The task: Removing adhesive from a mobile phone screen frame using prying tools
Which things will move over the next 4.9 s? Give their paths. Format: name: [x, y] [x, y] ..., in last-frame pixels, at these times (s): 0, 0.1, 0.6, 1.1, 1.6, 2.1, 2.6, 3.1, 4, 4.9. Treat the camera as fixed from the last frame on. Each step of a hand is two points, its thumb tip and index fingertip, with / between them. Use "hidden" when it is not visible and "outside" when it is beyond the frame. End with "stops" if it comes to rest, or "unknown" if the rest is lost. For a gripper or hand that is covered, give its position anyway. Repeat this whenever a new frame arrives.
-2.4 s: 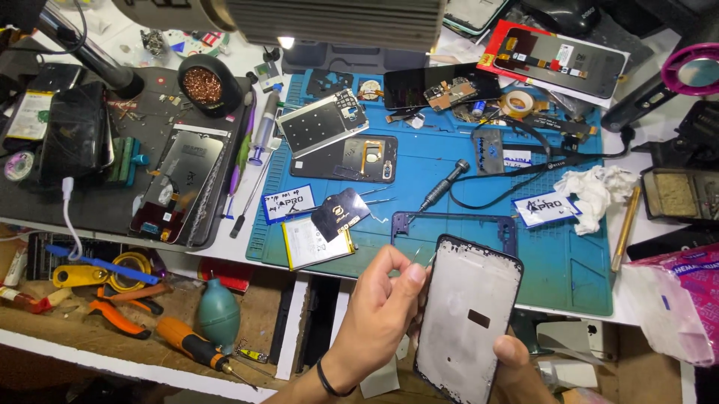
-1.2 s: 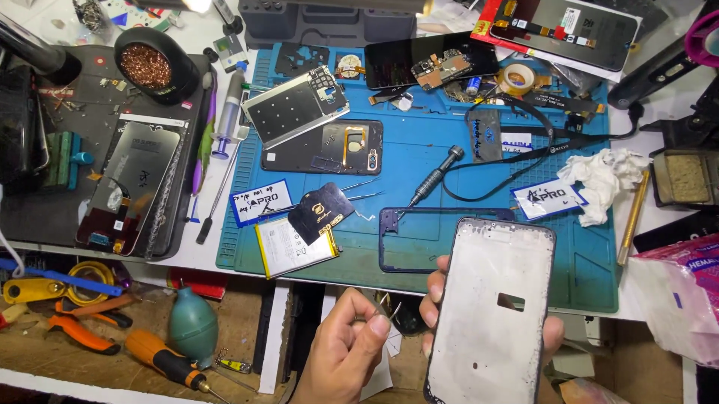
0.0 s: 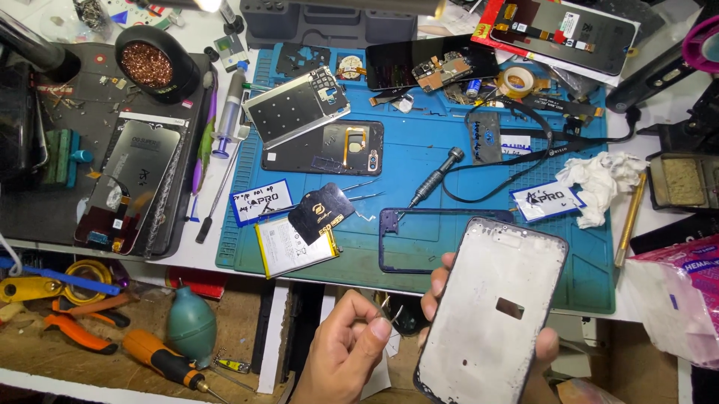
phone screen frame with silver plate: [491, 314] [486, 317] [468, 342] [515, 319] [509, 298] [562, 331] [570, 329] [542, 331] [589, 331] [611, 348]
orange and black rotary glue remover tool: [164, 359] [164, 359] [164, 359] [164, 359] [164, 359] [158, 370] [112, 354] outside [296, 378] [302, 398]
curved metal tweezers: [386, 312] [390, 316] [397, 296] [207, 313] [237, 300] stops
left hand: [384, 323]/[377, 335] [390, 326]/[381, 339] [404, 321]/[388, 332] [181, 352]/[199, 317] [149, 356]/[170, 334] [153, 391]/[168, 375] [98, 354]/[132, 324] [341, 387]/[376, 313] outside/[323, 343] [306, 389]/outside
right hand: [550, 334]/[448, 257] [534, 345]/[447, 258] [508, 399]/[465, 267] [541, 259]/[506, 234] [542, 248]/[504, 224] [636, 362]/[520, 249] [644, 361]/[526, 247] [612, 363]/[505, 251] [667, 372]/[550, 247] outside/[569, 263]

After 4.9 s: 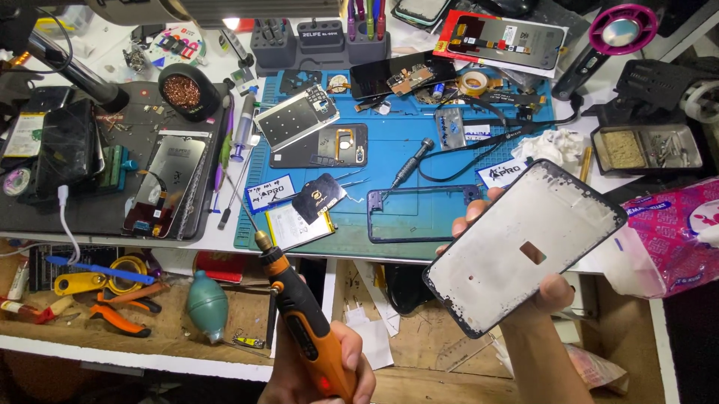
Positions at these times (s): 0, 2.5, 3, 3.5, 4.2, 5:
phone screen frame with silver plate: [524, 247] hidden hidden hidden [509, 274] [440, 295]
orange and black rotary glue remover tool: [303, 325] [354, 338] [353, 333] [326, 328] [309, 321] [335, 289]
left hand: [307, 319]/[340, 347] [363, 374]/[375, 328] [360, 365]/[373, 325] [349, 368]/[356, 327] [344, 358]/[347, 328] [362, 326]/[371, 285]

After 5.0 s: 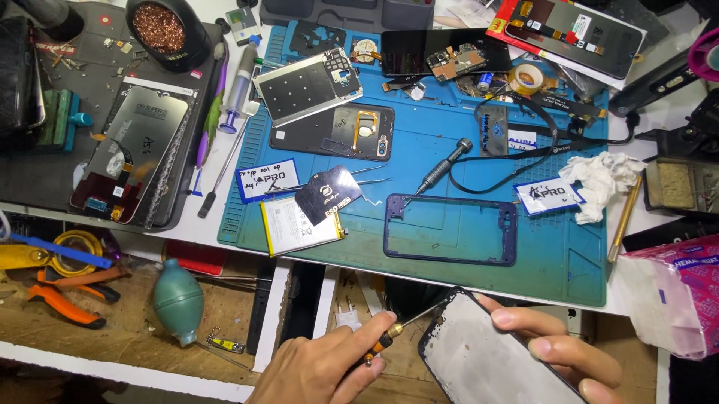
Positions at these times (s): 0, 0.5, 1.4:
phone screen frame with silver plate: [494, 361] [491, 364] [549, 363]
right hand: outside/[580, 376] [604, 400]/[568, 364] [601, 328]/[551, 319]

